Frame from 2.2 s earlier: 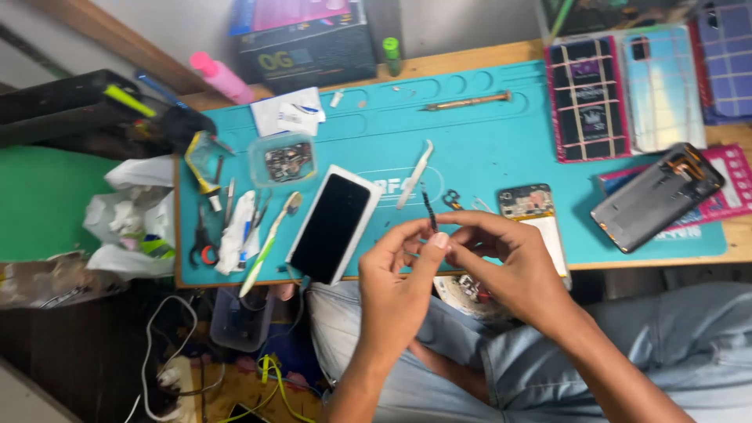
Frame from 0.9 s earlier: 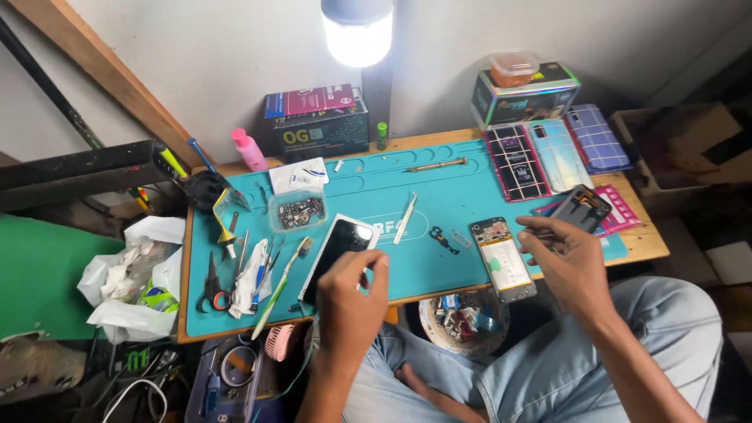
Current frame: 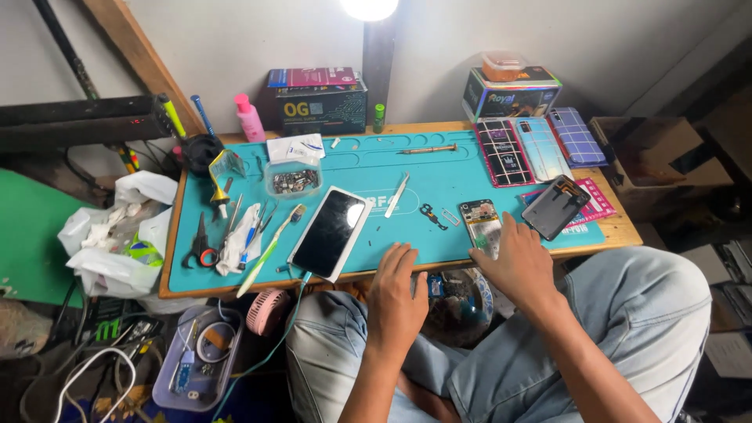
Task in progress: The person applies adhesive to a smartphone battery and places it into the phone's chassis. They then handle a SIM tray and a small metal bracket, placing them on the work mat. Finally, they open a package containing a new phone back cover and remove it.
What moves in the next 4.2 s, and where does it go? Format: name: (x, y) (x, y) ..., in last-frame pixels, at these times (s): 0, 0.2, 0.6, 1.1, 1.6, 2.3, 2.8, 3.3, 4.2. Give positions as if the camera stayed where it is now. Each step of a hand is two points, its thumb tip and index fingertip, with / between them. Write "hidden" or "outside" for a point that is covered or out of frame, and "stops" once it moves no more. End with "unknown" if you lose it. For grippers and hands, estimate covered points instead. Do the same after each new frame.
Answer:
yellow glue tube: (224, 170) (224, 170) (224, 170) (315, 149) (522, 188) (510, 201) (533, 187) (522, 167) (448, 195)
small white glue cap: (222, 210) (222, 210) (292, 207) (384, 203) (483, 199) (449, 194) (430, 191) (419, 177) (419, 177)
left hand: (423, 274)/(416, 250) (425, 270)/(418, 251) (245, 204)/(231, 194) (291, 163)/(299, 166) (505, 192)/(493, 199) (487, 194)/(468, 219) (452, 175)/(445, 189) (546, 192)/(541, 171) (452, 198)/(442, 194)
right hand: (473, 250)/(507, 216) (472, 253)/(499, 214) (486, 239)/(511, 202) (494, 178)/(483, 156) (504, 192)/(500, 184) (500, 200)/(500, 193) (525, 183)/(526, 177) (538, 167)/(506, 165) (484, 239)/(516, 196)

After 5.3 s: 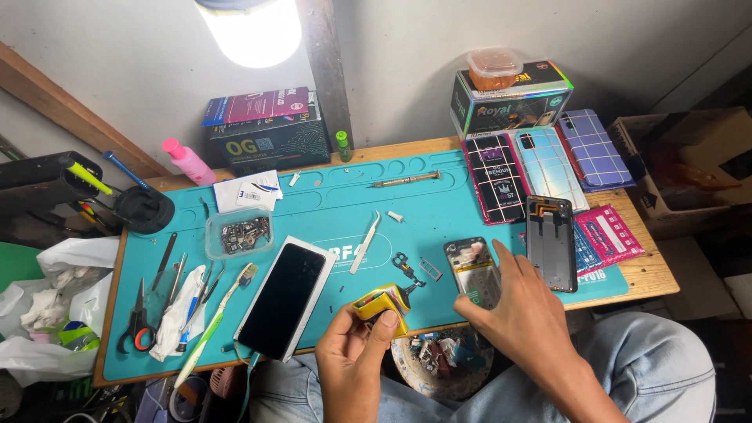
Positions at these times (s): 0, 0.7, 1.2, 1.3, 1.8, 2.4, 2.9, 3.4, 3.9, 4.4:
yellow glue tube: (382, 308) (439, 269) (441, 280) (441, 280) (435, 280) stops
opened phone chassis with battery: (476, 277) (464, 267) (463, 263) (463, 265) (461, 262) (463, 260) (466, 259) stops
left hand: (392, 313)/(388, 300) (453, 272)/(446, 272) (453, 280)/(446, 283) (453, 280)/(444, 282) (447, 281)/(437, 284) stops
right hand: (463, 300)/(497, 242) (475, 263)/(466, 211) (478, 261)/(471, 207) (478, 261)/(472, 206) (472, 262)/(475, 206) (474, 261)/(475, 204) (474, 261)/(481, 202) stops

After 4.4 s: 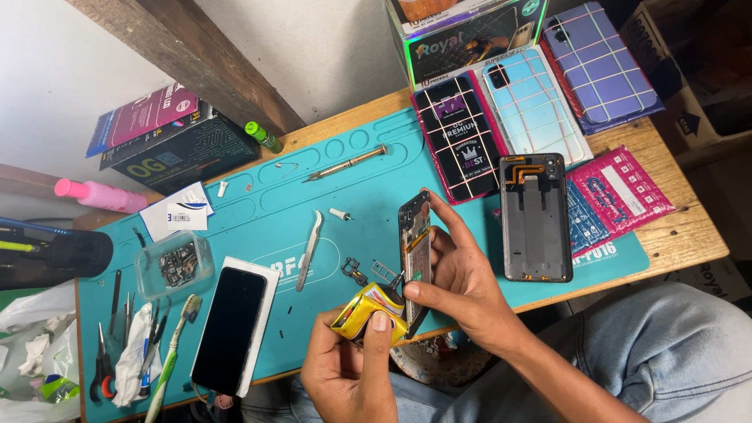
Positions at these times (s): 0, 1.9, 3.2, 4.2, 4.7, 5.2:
yellow glue tube: (369, 311) outside (456, 267) (389, 317) (377, 329) (353, 330)
small white glue cap: (338, 214) (338, 214) hidden (276, 344) (271, 350) (266, 356)
opened phone chassis with battery: (415, 263) (427, 256) (389, 299) stops
left hand: (379, 315)/(374, 308) outside (336, 222)/(334, 216) (246, 342)/(267, 356) (261, 350)/(236, 396) (265, 381)/(265, 360)
right hand: (406, 286)/(426, 191) (417, 287)/(446, 210) (431, 258)/(434, 225) (345, 341)/(349, 303) (324, 362)/(324, 327) (302, 370)/(291, 337)

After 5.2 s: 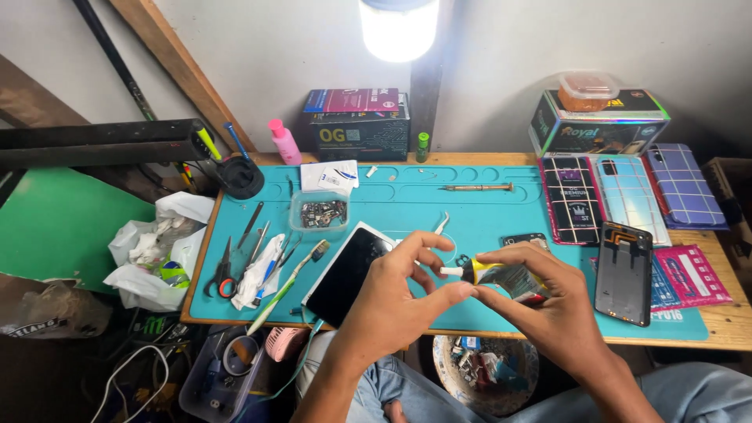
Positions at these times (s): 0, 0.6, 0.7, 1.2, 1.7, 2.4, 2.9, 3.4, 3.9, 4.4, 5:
yellow glue tube: (508, 280) (370, 224) (269, 202) (240, 220) stops
small white glue cap: (450, 271) (316, 256) (298, 254) (226, 245) stops
opened phone chassis with battery: (528, 264) (528, 264) (528, 264) (528, 264) (535, 274) (562, 270) (558, 263) (558, 261) (559, 257) (529, 252) (537, 252)
left hand: (463, 280)/(452, 272) (309, 245)/(316, 261) (237, 237)/(250, 251) (223, 249)/(215, 247) (440, 307)/(442, 298) (416, 303)/(424, 292) (436, 315)/(449, 294) (444, 332)/(457, 301) (439, 324)/(451, 298) (464, 275)/(456, 258) (494, 270)/(486, 258)
right hand: (473, 290)/(476, 263) (502, 214)/(453, 217) (518, 216)/(485, 217) (546, 297)/(574, 254) (516, 298)/(552, 255) (565, 279)/(537, 250) (549, 280)/(539, 249) (545, 280)/(539, 246) (546, 275)/(538, 243) (514, 274)/(512, 225) (517, 277)/(527, 222)

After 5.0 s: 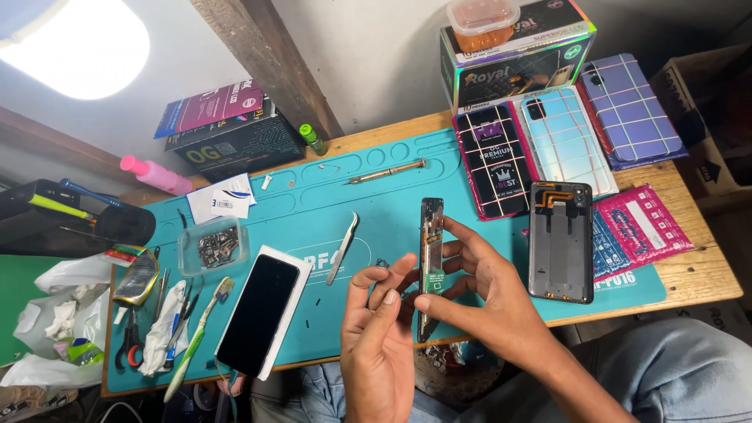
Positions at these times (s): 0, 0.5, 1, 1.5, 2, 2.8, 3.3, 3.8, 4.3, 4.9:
left hand: (392, 294)/(387, 277) (397, 294)/(392, 279) (398, 296)/(395, 282) (398, 298)/(394, 283) (399, 300)/(399, 288) (399, 302)/(404, 292) (402, 301)/(412, 293) (408, 308)/(421, 296) (405, 307)/(415, 295) (406, 291)/(409, 276)
right hand: (418, 297)/(434, 216) (420, 296)/(436, 216) (422, 297)/(445, 209) (423, 296)/(444, 207) (423, 297)/(442, 211) (425, 298)/(439, 213) (428, 298)/(441, 214) (432, 300)/(445, 216) (429, 301)/(441, 217) (430, 310)/(435, 223)

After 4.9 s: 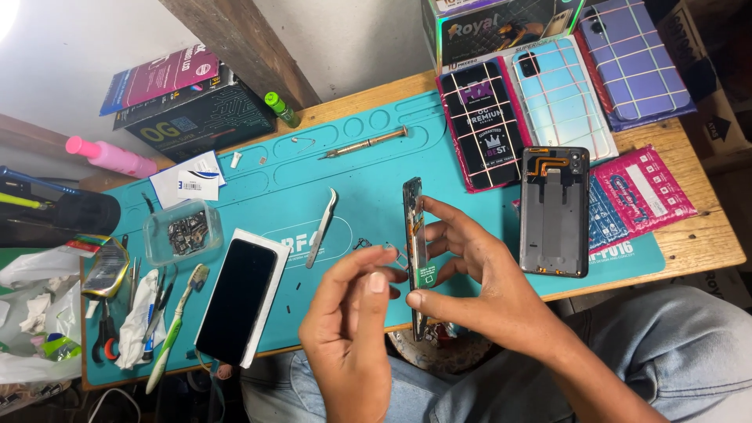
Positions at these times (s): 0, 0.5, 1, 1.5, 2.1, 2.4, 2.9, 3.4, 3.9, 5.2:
left hand: (382, 278)/(387, 260) (395, 270)/(402, 263) stops

